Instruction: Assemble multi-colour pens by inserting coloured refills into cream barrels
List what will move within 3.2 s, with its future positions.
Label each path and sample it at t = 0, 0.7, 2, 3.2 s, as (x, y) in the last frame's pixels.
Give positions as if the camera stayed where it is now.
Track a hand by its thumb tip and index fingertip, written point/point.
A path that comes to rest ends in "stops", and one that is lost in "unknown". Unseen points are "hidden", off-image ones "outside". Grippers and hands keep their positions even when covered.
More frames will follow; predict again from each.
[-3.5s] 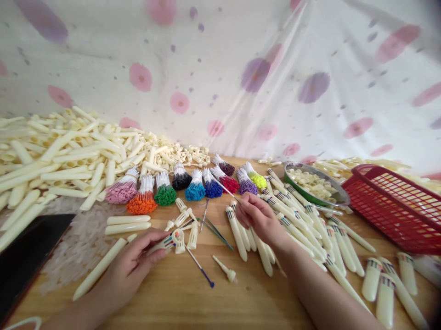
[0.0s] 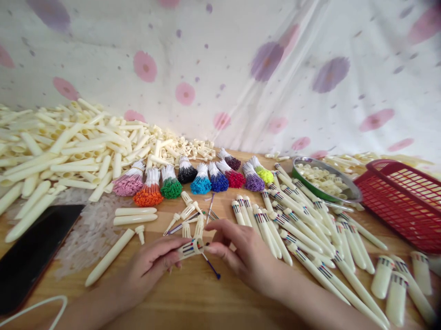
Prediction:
cream slotted pen barrel top: (189, 248) (183, 252) (189, 264) (190, 259)
teal tweezers: (214, 216) (222, 210) (211, 258) (207, 257)
left hand: (178, 252)/(194, 242) (174, 257)/(188, 243) (178, 268)/(199, 250) (181, 263)/(196, 248)
right hand: (208, 240)/(206, 236) (226, 214)/(223, 211) (225, 265)/(209, 255) (221, 268)/(215, 264)

